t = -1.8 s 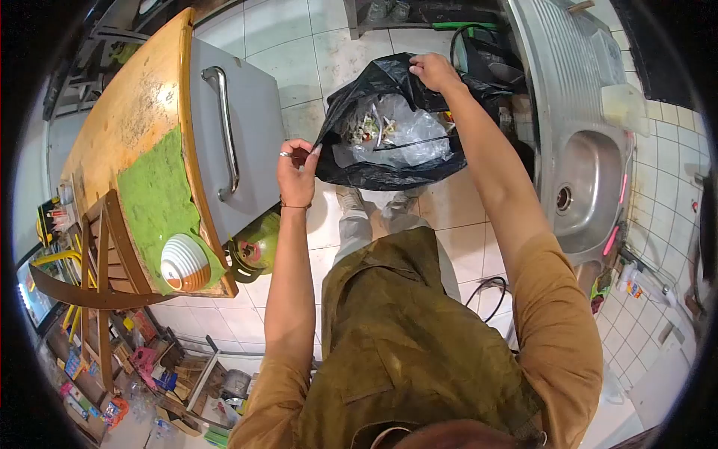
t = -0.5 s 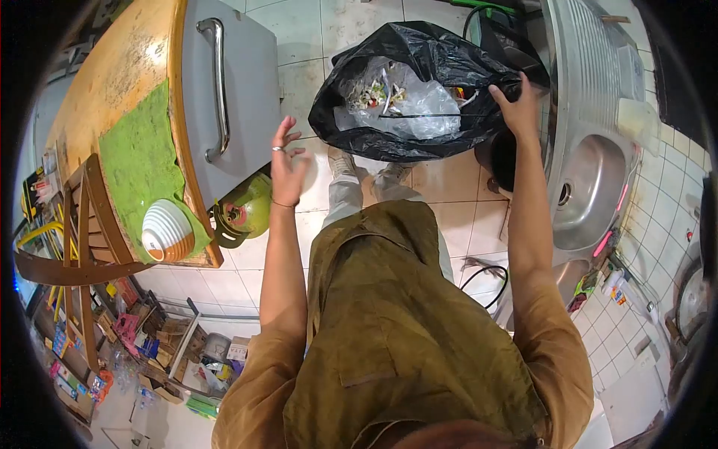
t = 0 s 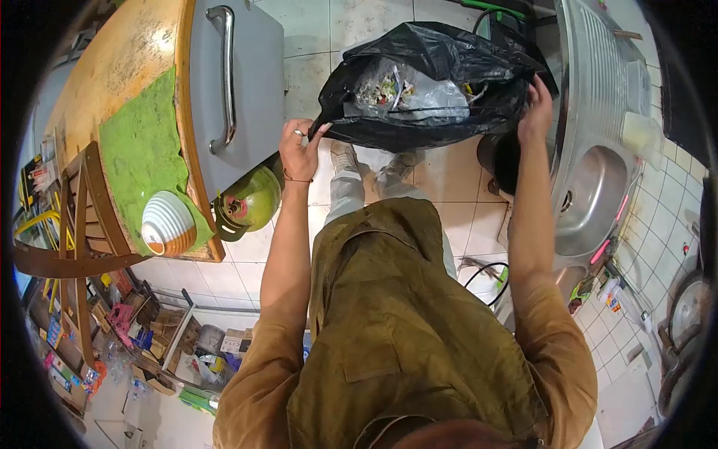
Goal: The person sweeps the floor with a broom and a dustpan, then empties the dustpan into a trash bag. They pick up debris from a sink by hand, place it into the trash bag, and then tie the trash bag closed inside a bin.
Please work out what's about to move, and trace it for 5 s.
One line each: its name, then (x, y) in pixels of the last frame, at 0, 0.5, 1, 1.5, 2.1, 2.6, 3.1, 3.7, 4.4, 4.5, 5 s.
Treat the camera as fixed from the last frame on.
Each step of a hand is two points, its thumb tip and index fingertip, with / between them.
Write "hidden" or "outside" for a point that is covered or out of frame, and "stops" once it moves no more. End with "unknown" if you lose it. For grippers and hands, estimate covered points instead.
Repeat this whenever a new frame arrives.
black trash bag: (417, 90) (412, 84) (415, 85) (411, 77) (410, 83) (409, 84) (428, 77) (423, 81) (422, 88) (424, 89) (428, 83)
left hand: (325, 128)/(318, 128) (332, 94)/(336, 97) (367, 125)/(353, 97) (400, 110)/(402, 104) (405, 93)/(403, 89) (407, 92)/(409, 83) (365, 110)/(371, 97) (345, 129)/(344, 124) (340, 136)/(340, 128) (354, 142)/(339, 126) (361, 122)/(357, 103)
right hand: (537, 91)/(534, 82) (483, 75)/(475, 70) (484, 91)/(468, 81) (429, 89)/(429, 82) (419, 86)/(430, 78) (423, 81)/(431, 77) (480, 90)/(481, 93) (479, 116)/(497, 108) (456, 104)/(461, 100) (458, 103)/(462, 99) (482, 98)/(508, 83)

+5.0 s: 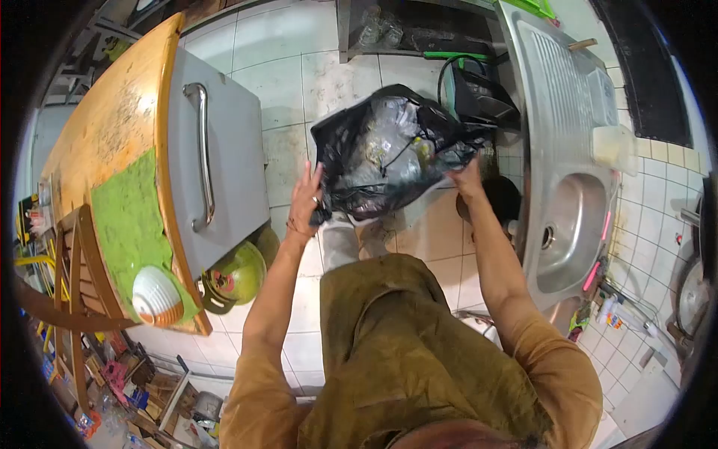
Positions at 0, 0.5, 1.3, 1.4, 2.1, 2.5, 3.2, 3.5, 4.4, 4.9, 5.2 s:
black trash bag: (389, 152) (385, 138) (380, 129) (370, 131) (382, 138) (380, 134) (383, 133) (391, 131) (379, 142) stops
left hand: (329, 199)/(323, 181) (359, 194)/(360, 194) (343, 134)/(352, 159) (347, 135)/(358, 158) (348, 199)/(317, 135) (365, 175)/(381, 160) (388, 187)/(393, 190) (353, 137)/(360, 156) (344, 138)/(355, 152) (366, 146)/(362, 154) (365, 143)/(359, 149)
right hand: (445, 156)/(469, 135) (462, 114)/(455, 108) (436, 110)/(424, 115) (411, 131)/(404, 144) (452, 151)/(461, 115) (442, 113)/(423, 106) (442, 94)/(439, 98) (449, 112)/(439, 110) (409, 138)/(412, 132) (394, 160)/(383, 142) (400, 177)/(379, 155)

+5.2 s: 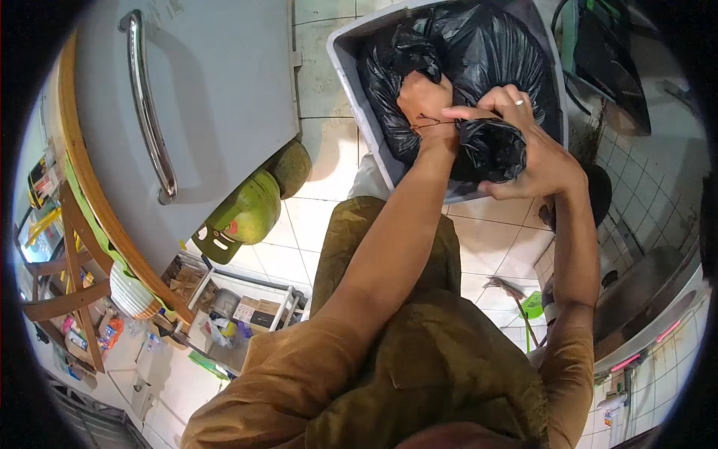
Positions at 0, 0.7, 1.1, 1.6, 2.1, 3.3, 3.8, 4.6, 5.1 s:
black trash bag: (462, 90) (466, 92) (472, 88) (458, 84) (449, 90) (445, 85) (447, 87) (444, 93) (429, 86)
left hand: (436, 71)/(425, 80) (432, 70)/(426, 76) (463, 97)/(456, 90) (476, 129)/(473, 118) (450, 138)/(446, 104) (472, 136)/(477, 125) (462, 115)/(445, 102) (449, 161)/(432, 154) (470, 174)/(457, 185)
right hand: (489, 178)/(460, 123) (572, 100)/(544, 116) (498, 53)/(497, 50) (473, 114)/(459, 78) (479, 118)/(474, 99) (483, 69)/(491, 60) (496, 68)/(501, 61) (503, 51)/(515, 42) (458, 71)/(469, 87)

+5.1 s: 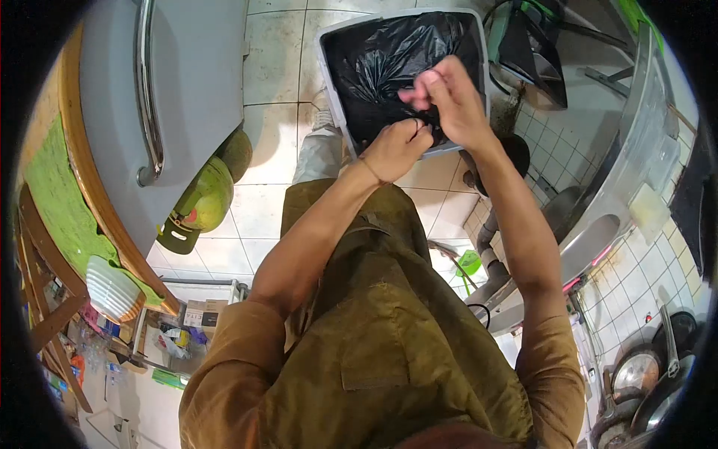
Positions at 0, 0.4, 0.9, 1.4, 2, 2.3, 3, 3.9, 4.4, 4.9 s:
black trash bag: (404, 79) (398, 86) (413, 68) (411, 70) (401, 73) (404, 66) (392, 82) (408, 73) (418, 73) (426, 75)
left hand: (426, 136)/(416, 144) (393, 139)/(390, 138) (430, 105)/(425, 114) (413, 111)/(413, 116) (382, 93)/(381, 100) (397, 99)/(401, 98) (411, 115)/(402, 102) (414, 101)/(413, 97) (421, 114)/(438, 114) (435, 72)/(424, 79)
right hand: (430, 72)/(434, 82) (428, 43)/(435, 48) (435, 65)/(445, 65) (427, 67)/(438, 65) (440, 66)/(447, 65) (438, 73)/(441, 65) (441, 89)/(434, 78) (443, 90)/(442, 78) (449, 66)/(437, 67) (452, 99)/(451, 92)

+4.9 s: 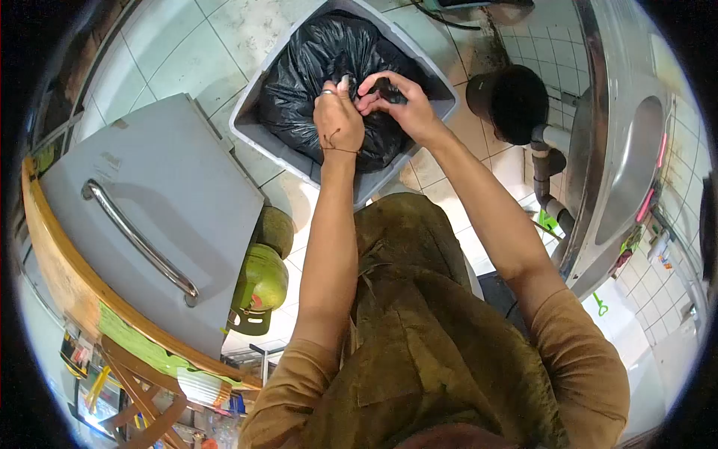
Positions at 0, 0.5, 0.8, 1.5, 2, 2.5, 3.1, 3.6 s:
black trash bag: (340, 90) (326, 104) (321, 103) (325, 104) (320, 105) (334, 104) (353, 105) (429, 209)
grey square plastic bin: (342, 101) (342, 101) (342, 101) (342, 101) (342, 101) (347, 100) (340, 98) (411, 175)
left hand: (342, 82)/(343, 94) (348, 96)/(350, 94) (348, 114)/(336, 105) (345, 125)/(332, 116) (344, 121)/(338, 120) (282, 192)/(270, 191) (328, 349)/(332, 345) (300, 379)/(297, 376)
right hand: (375, 96)/(368, 91) (363, 92)/(338, 89) (350, 85)/(353, 73) (352, 106)/(353, 101) (360, 70)/(354, 69) (455, 101)/(459, 93) (412, 138)/(409, 136) (442, 234)/(440, 227)

